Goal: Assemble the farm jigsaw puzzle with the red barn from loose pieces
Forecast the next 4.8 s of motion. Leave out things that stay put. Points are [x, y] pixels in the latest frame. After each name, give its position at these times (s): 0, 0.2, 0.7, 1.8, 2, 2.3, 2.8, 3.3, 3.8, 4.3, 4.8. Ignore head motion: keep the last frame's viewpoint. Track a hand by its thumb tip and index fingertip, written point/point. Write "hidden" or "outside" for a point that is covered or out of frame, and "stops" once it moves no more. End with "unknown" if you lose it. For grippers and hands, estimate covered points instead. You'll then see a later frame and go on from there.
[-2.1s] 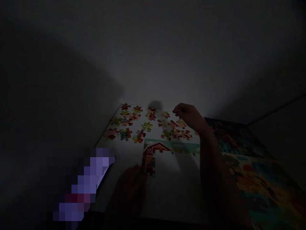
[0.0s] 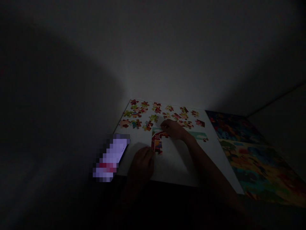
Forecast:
red and green patterned puzzle piece: [148, 126] [148, 126] [148, 126] [149, 124] [148, 126] [151, 132] [145, 128] stops
left hand: [149, 158]/[154, 153] [148, 158]/[154, 153] [147, 153]/[152, 147] [148, 129]/[143, 124] [148, 131]/[142, 122] [151, 138]/[145, 129] [146, 134]/[142, 130] [150, 135]/[151, 131] stops
right hand: [162, 128]/[160, 128] [167, 133]/[166, 135] [173, 130]/[171, 129] [173, 129]/[170, 128] [172, 129]/[169, 128] [171, 130]/[168, 130] [176, 127]/[172, 126] [198, 125]/[193, 121] [199, 122]/[196, 121] [189, 123]/[188, 122] [187, 125]/[186, 123]

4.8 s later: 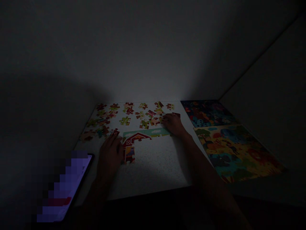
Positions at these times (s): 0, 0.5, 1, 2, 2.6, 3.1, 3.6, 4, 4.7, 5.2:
left hand: [120, 143]/[123, 138] [120, 144]/[123, 139] [120, 144]/[123, 139] [120, 145]/[123, 139] [120, 144]/[123, 139] [119, 144]/[122, 139] [127, 147]/[130, 144] stops
right hand: [163, 121]/[161, 119] [155, 125]/[157, 119] [159, 123]/[158, 119] [158, 121]/[158, 120] [158, 121]/[157, 120] [157, 122]/[157, 120] [158, 121]/[157, 120] [160, 120]/[158, 118] [157, 105]/[162, 105] [158, 104]/[163, 103]

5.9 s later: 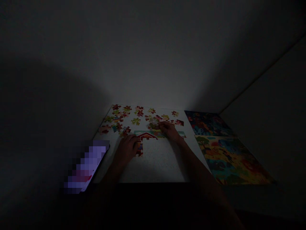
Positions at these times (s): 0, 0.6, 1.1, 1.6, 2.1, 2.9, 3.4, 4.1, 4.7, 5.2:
brown and yellow-green edge puzzle piece: [155, 126] [153, 150] [154, 158] [155, 158] [143, 165] [136, 165] [135, 165] [136, 163] [136, 164] [147, 161]
right hand: [159, 126]/[158, 125] [152, 144]/[153, 144] [159, 150]/[158, 148] [157, 164]/[158, 151] [147, 170]/[146, 159] [139, 172]/[137, 160] [138, 171]/[137, 160] [139, 171]/[141, 166] [139, 170]/[139, 166] [151, 169]/[151, 165]

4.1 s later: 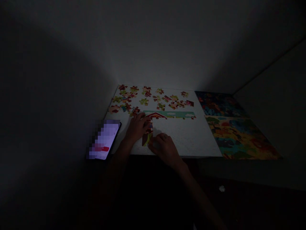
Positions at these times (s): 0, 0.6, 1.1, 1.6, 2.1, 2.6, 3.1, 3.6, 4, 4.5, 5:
brown and yellow-green edge puzzle piece: [147, 139] [147, 140] [157, 138] [189, 132] [193, 125] [194, 125] stops
right hand: [150, 146]/[151, 142] [150, 145]/[150, 142] [161, 144]/[161, 141] [192, 137]/[190, 137] [192, 119]/[190, 120] [171, 95]/[169, 96] [169, 96]/[167, 96] [161, 95]/[159, 93] [162, 96]/[162, 96] stops

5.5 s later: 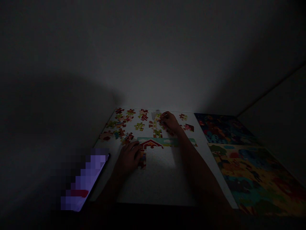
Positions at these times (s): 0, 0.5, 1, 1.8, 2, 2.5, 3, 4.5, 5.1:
right hand: [161, 117]/[162, 117] [159, 118]/[160, 117] [161, 120]/[162, 118] [165, 119]/[162, 113] [167, 120]/[162, 114] [160, 122]/[157, 118] [153, 127]/[154, 121] [150, 123]/[149, 119] [146, 124]/[144, 121]

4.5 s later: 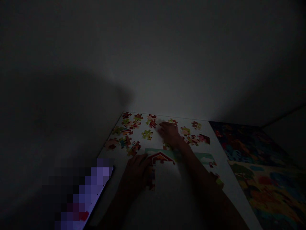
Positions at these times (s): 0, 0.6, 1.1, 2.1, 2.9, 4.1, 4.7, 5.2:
left hand: [146, 166]/[152, 160] [146, 166]/[152, 159] [146, 165]/[151, 159] [144, 162]/[147, 155] [145, 164]/[149, 157] [146, 161]/[149, 155] [146, 162]/[149, 156] [146, 165]/[149, 158]
right hand: [159, 131]/[158, 125] [155, 132]/[152, 128] [156, 132]/[153, 132] [156, 133]/[154, 135] [163, 129]/[161, 128] [198, 143]/[193, 141] [201, 140]/[198, 137] [206, 141]/[202, 137]

